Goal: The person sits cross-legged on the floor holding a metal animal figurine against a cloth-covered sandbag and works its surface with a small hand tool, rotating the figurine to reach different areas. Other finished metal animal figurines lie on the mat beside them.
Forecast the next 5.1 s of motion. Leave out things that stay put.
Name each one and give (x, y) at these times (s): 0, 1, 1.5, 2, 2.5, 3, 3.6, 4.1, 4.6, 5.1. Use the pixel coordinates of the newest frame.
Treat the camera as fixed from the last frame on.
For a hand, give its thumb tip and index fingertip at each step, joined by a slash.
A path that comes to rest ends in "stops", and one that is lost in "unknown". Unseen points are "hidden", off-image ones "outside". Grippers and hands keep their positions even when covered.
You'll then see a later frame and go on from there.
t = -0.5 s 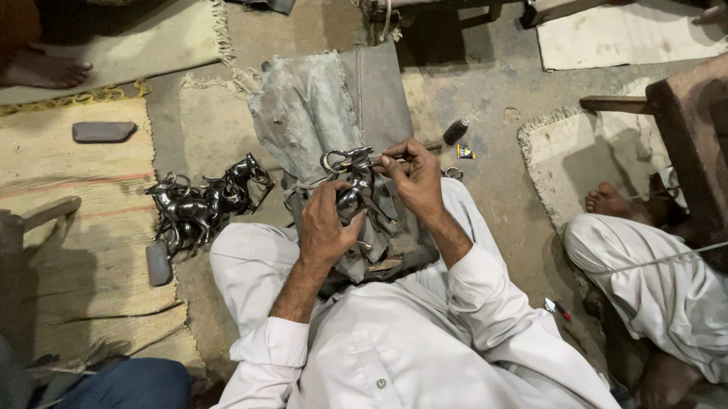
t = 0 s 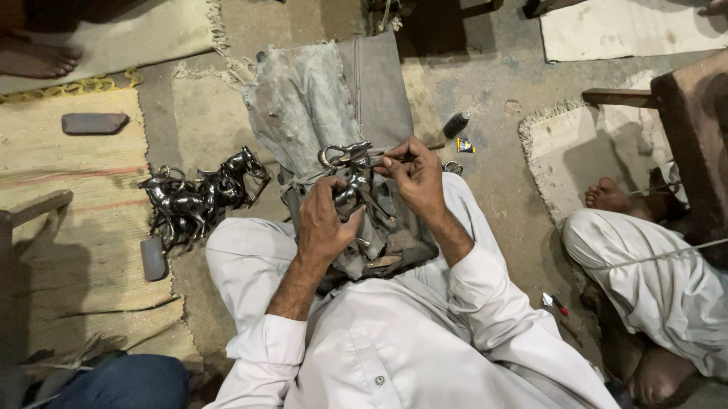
thin hand tool with brown handle: (407, 153) (411, 189) (406, 191) (406, 153) (409, 164) (412, 180) (407, 186) (408, 191) (396, 159) (408, 164)
left hand: (361, 208)/(340, 183) (361, 210)/(340, 186) (362, 209)/(341, 185) (364, 206)/(341, 181) (363, 207)/(342, 183) (363, 206)/(342, 181) (365, 204)/(343, 179) (366, 201)/(347, 186) (361, 216)/(346, 202) (330, 178)/(304, 159)
right hand: (383, 153)/(386, 153) (388, 185)/(391, 185) (388, 190)/(390, 187) (383, 153)/(384, 151) (387, 164)/(388, 164) (389, 176)/(391, 177) (386, 184)/(389, 181) (381, 202)/(387, 178) (390, 175)/(375, 157) (381, 179)/(386, 153)

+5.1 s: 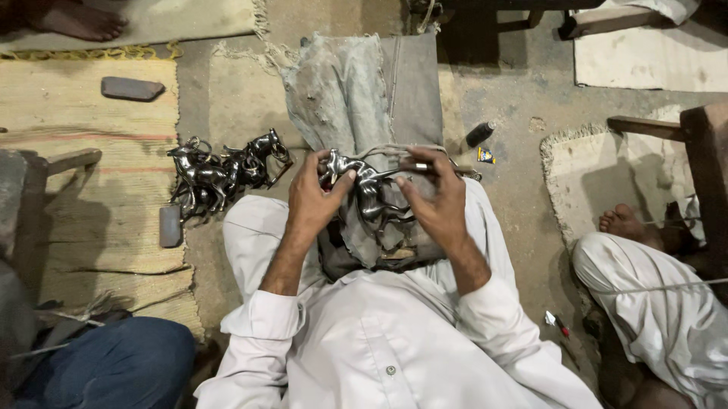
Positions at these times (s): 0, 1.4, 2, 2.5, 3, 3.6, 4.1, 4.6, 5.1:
thin hand tool with brown handle: (432, 168) (417, 180) (421, 187) (420, 190) (419, 189) (423, 184) stops
left hand: (351, 173)/(328, 152) (349, 175)/(335, 156) (351, 172)/(339, 152) stops
right hand: (403, 180)/(412, 154) (397, 185)/(396, 184) (403, 196)/(402, 192) (406, 206)/(400, 199) (410, 210)/(403, 203) (396, 187)/(396, 180) (398, 184)/(398, 177) (400, 185)/(398, 181) (401, 191)/(399, 187)

